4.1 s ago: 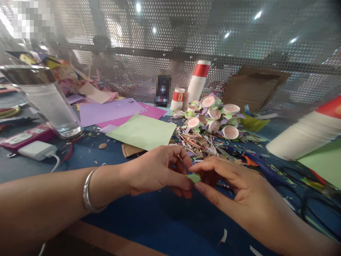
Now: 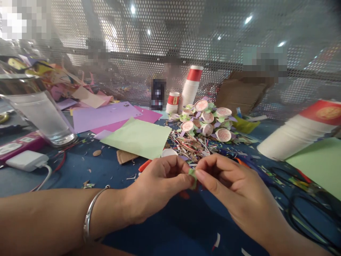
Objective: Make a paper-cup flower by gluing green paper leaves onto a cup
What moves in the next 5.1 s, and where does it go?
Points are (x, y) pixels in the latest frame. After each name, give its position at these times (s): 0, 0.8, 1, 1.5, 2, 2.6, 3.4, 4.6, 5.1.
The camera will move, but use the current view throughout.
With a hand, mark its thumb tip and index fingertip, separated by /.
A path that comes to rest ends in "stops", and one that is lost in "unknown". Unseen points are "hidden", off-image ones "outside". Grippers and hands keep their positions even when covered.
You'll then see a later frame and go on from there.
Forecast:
small green paper leaf: (193, 176) (185, 165) (193, 177) (193, 183) (193, 184) (193, 190) (190, 185) (195, 179) (196, 176)
left hand: (201, 182)/(190, 179) (191, 164)/(184, 170) (208, 178)/(192, 181) (210, 184)/(192, 183) (209, 184)/(189, 182) (197, 193)/(189, 182) (190, 186)/(185, 176) (200, 197)/(191, 175) (196, 185)/(190, 180)
right hand: (194, 169)/(195, 180) (209, 168)/(209, 172) (200, 175)/(196, 176) (201, 178)/(199, 186) (199, 181)/(198, 189) (198, 186)/(195, 192) (202, 191)/(193, 187) (199, 177)/(197, 184) (198, 177)/(197, 181)

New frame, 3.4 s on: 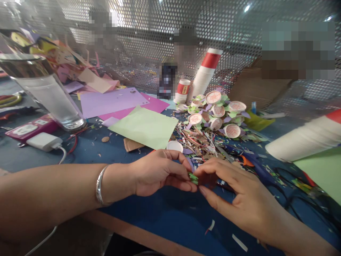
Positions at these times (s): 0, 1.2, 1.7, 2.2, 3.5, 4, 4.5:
small green paper leaf: (193, 178) (199, 173) (200, 170) (199, 169) (195, 173) stops
left hand: (194, 179)/(190, 170) (202, 190)/(195, 170) (199, 179)/(194, 174) (193, 175)/(193, 174) (194, 182)/(189, 171) (193, 181)/(186, 183) (192, 181)/(187, 184)
right hand: (204, 184)/(197, 180) (203, 172)/(200, 178) (202, 172)/(200, 175) (202, 171)/(198, 172) (200, 173)/(197, 182) (201, 173)/(198, 183) (202, 174)/(203, 186)

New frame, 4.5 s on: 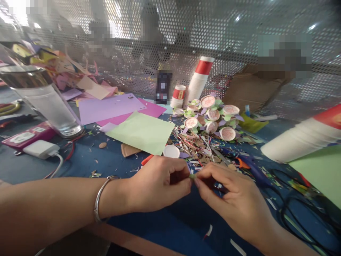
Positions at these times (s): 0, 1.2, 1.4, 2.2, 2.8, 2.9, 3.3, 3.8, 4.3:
small green paper leaf: (192, 177) (190, 178) (189, 177) (192, 178) (189, 179) (189, 180) (194, 174) (193, 169) (193, 170)
left hand: (189, 185)/(183, 188) (185, 183)/(183, 186) (187, 183)/(186, 186) (189, 188)/(183, 189) (190, 186)/(186, 189) (188, 190)/(184, 191) (193, 183)/(187, 187) (203, 172)/(194, 174) (197, 165)/(194, 172)
right hand: (198, 178)/(198, 190) (197, 179)/(195, 192) (197, 179)/(196, 193) (199, 180)/(199, 189) (197, 182)/(194, 192) (198, 184)/(195, 194) (201, 179)/(198, 185) (201, 178)/(197, 174) (200, 176)/(197, 172)

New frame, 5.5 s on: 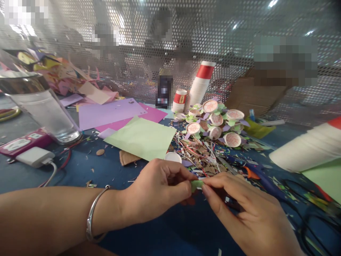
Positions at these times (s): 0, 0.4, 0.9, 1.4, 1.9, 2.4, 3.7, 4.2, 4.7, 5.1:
small green paper leaf: (197, 185) (198, 183) (197, 184) (196, 185) (195, 187) (195, 187) (197, 186) (192, 189) (194, 188) (191, 189)
left hand: (198, 187)/(198, 189) (206, 192)/(199, 188) (199, 189)/(194, 188) (199, 188)/(190, 188) (198, 188)/(194, 177) (193, 189)/(195, 179) (192, 192)/(195, 185) (187, 195)/(193, 194) (189, 192)/(190, 198) (187, 193)/(188, 201)
right hand: (206, 186)/(201, 189) (206, 187)/(204, 193) (207, 185)/(204, 195) (202, 189)/(193, 180) (201, 189)/(195, 186) (202, 191)/(192, 184) (200, 190)/(197, 182) (200, 191)/(194, 184) (199, 190)/(193, 180) (196, 189)/(189, 184)

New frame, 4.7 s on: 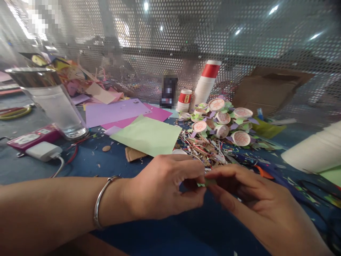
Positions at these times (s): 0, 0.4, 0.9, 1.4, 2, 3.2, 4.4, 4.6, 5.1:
small green paper leaf: (205, 183) (201, 184) (203, 183) (205, 181) (205, 182) (207, 185) (206, 190) (206, 190) (208, 187)
left hand: (200, 187)/(201, 193) (197, 188)/(199, 196) (201, 188)/(198, 201) (211, 195)/(203, 180) (219, 194)/(202, 183) (214, 170)/(201, 180) (229, 189)/(201, 186) (227, 189)/(201, 187) (214, 190)/(203, 188)
right hand: (210, 185)/(202, 176) (207, 184)/(199, 180) (209, 183)/(201, 180) (208, 183)/(204, 184) (205, 187)/(200, 180) (212, 179)/(212, 187) (209, 184)/(205, 186) (209, 183)/(204, 184) (210, 184)/(207, 192)

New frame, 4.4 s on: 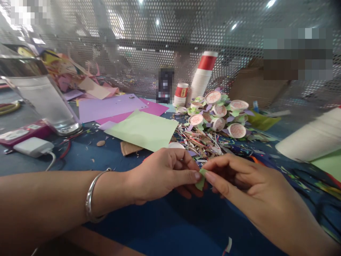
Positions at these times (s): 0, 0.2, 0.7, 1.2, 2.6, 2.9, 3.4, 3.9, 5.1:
small green paper leaf: (201, 179) (201, 179) (204, 177) (203, 178) (201, 171) (201, 171) (201, 173) (203, 175) (204, 176)
left hand: (224, 176)/(197, 176) (222, 176)/(197, 177) (209, 178)/(199, 177) (197, 177)/(206, 175) (203, 174)/(200, 170) (194, 180)/(200, 179) (205, 173)/(193, 168) (207, 176)/(194, 170) (207, 178)/(196, 173)
right hand: (205, 173)/(200, 176) (204, 172)/(200, 174) (205, 174)/(203, 181) (206, 177)/(208, 190) (207, 173)/(207, 183) (209, 175)/(209, 189) (205, 177)/(198, 170) (209, 177)/(199, 172) (209, 180)/(200, 174)

